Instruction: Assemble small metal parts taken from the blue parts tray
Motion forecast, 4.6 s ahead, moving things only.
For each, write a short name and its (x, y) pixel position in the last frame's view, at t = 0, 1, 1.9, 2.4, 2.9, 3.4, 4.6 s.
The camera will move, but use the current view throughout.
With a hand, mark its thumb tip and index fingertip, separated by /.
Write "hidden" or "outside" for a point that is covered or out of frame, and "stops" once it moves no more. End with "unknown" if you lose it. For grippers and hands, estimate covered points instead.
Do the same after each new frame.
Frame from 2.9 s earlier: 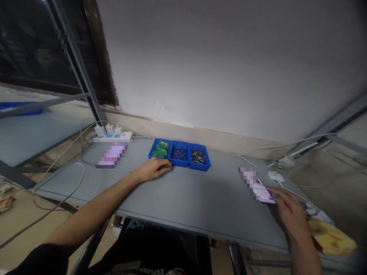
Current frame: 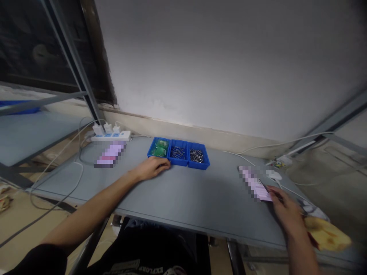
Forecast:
right hand: (271, 193)/(267, 188) (263, 189)/(257, 184) unknown

